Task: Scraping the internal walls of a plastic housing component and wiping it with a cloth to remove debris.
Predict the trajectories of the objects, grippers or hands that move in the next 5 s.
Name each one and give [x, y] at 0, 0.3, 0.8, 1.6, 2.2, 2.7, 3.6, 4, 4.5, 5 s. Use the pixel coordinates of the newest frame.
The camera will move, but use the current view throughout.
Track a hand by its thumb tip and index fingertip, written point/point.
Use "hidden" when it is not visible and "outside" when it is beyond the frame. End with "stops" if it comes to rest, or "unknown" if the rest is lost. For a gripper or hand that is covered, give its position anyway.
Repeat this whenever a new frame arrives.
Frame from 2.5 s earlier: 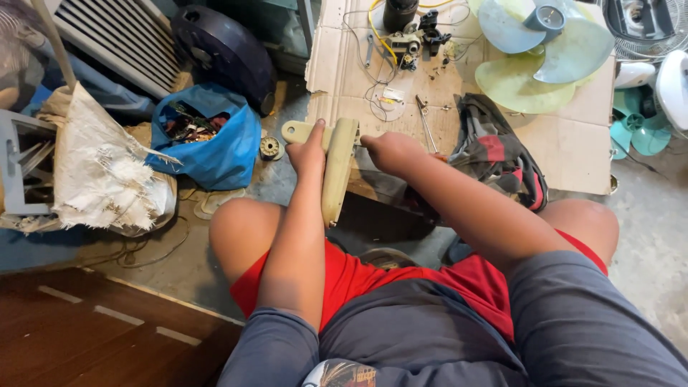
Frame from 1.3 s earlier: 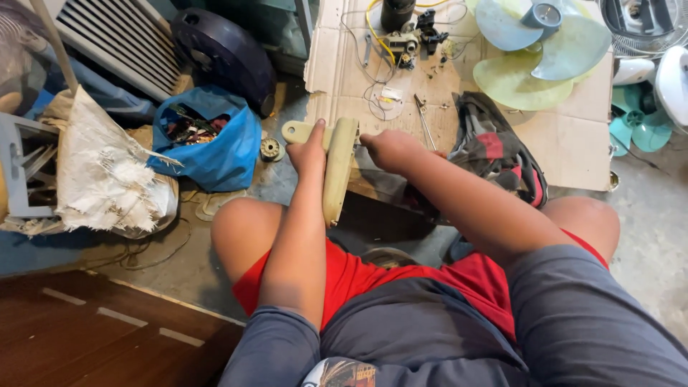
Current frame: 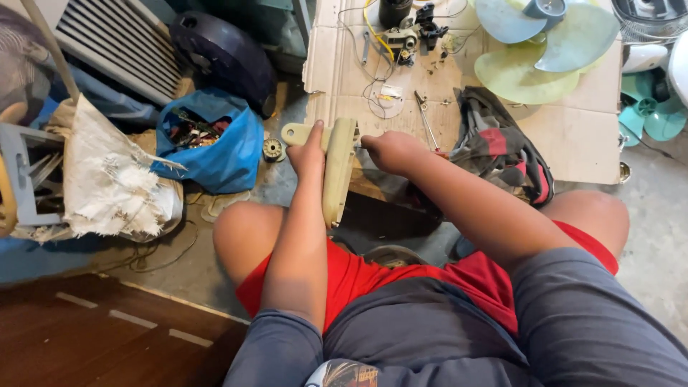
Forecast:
thin metal scraping tool: [360, 144] [359, 142] [359, 145] [358, 143] [357, 140] [358, 141] [358, 137] [357, 138] [359, 144] [478, 124]
orange-handled screwdriver: [437, 151] [437, 151] [437, 151] [437, 151] [437, 151] [437, 151] [437, 151] [437, 151] [437, 151] [505, 187]
left hand: [321, 120]/[307, 134] [323, 121]/[306, 136] [323, 121]/[306, 136] [322, 120]/[305, 134] [321, 120]/[303, 135] [321, 119]/[304, 133] [320, 123]/[304, 135] [321, 121]/[306, 134] [324, 122]/[309, 135] [327, 114]/[297, 122]
right hand: [371, 147]/[368, 147] [374, 144]/[367, 143] [369, 147]/[363, 149] [368, 149]/[364, 148] [368, 147]/[363, 147] [368, 146]/[361, 146] [368, 144]/[363, 143] [364, 144]/[359, 142] [366, 147]/[360, 147] [483, 132]/[471, 119]

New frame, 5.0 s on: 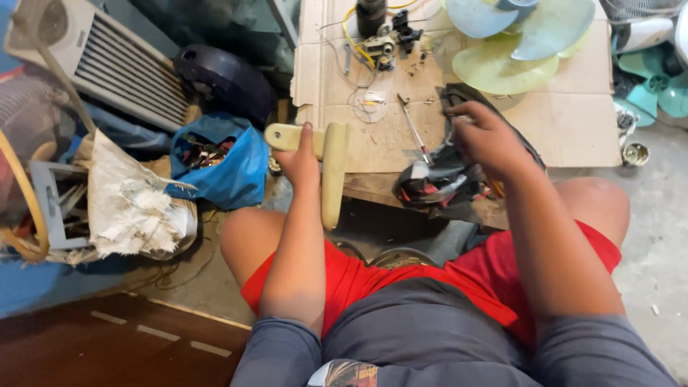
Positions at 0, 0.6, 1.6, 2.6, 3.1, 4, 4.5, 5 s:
beige plastic housing: [332, 169] [320, 167] [221, 187] [225, 187] [230, 188] [226, 189] [236, 179] [240, 176]
thin metal scraping tool: [454, 116] [501, 132] [358, 174] [316, 192] hidden hidden hidden hidden
red, grey and black striped cloth: [462, 163] [462, 163] [462, 163] [462, 163] [462, 163] [471, 152] [535, 126] [457, 150]
orange-handled screwdriver: [489, 177] [508, 191] [379, 191] [330, 201] hidden hidden hidden hidden
long shiny metal rod: [413, 126] [413, 126] [413, 126] [413, 126] [413, 126] [423, 109] [428, 94] [428, 94]
left hand: [309, 120]/[285, 131] [309, 124]/[273, 128] [166, 164]/[173, 181] [171, 159]/[179, 171] [174, 157]/[182, 170] [171, 155]/[180, 169] [179, 156]/[195, 162] [184, 143]/[196, 155]
right hand: [459, 123]/[447, 112] [503, 137]/[498, 132] [362, 206]/[364, 201] [322, 211]/[325, 214] [328, 185]/[338, 187] [480, 164]/[487, 147] [671, 85]/outside [491, 109]/[493, 98]

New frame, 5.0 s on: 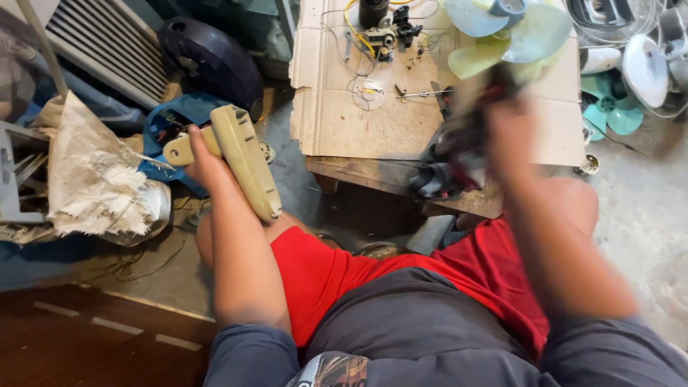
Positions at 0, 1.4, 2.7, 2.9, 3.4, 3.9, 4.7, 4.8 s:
beige plastic housing: [244, 161] [240, 163] [240, 161] [246, 161] [247, 161] [307, 160] [345, 162] [346, 167]
thin metal scraping tool: hidden hidden hidden hidden hidden hidden [417, 172] [428, 163]
red, grey and black striped cloth: [468, 140] [430, 154] [443, 147] [443, 148] [450, 150] [476, 142] stops
left hand: [193, 121]/[198, 137] [183, 118]/[190, 137] [190, 124]/[197, 139] [195, 124]/[202, 141] [198, 123]/[207, 140] [273, 112]/[288, 123] [322, 117]/[315, 127] [321, 118]/[314, 128]
right hand: [494, 107]/[494, 99] [329, 156]/[325, 162] [333, 139]/[344, 116] [311, 150]/[321, 144] [482, 89]/[470, 103] [564, 92]/[570, 100] [421, 182]/[424, 189] [426, 173]/[428, 182]

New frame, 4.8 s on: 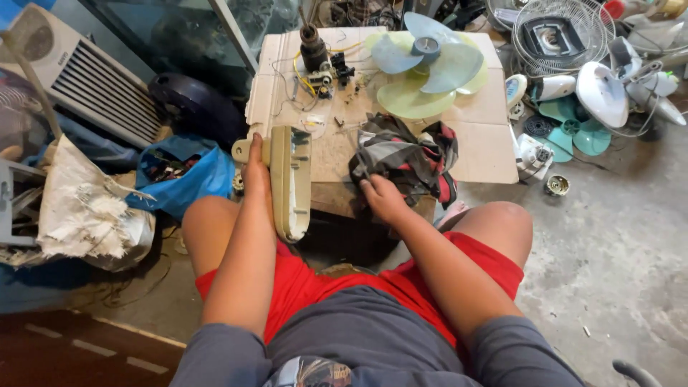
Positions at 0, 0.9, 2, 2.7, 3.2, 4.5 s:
beige plastic housing: [288, 181] [306, 175] [304, 174] stops
thin metal scraping tool: [365, 175] [341, 148] [325, 161] stops
left hand: [257, 137]/[261, 147] [288, 129]/[275, 139] stops
right hand: [363, 185]/[368, 193] [345, 156]/[343, 151] [334, 168]/[336, 167] stops

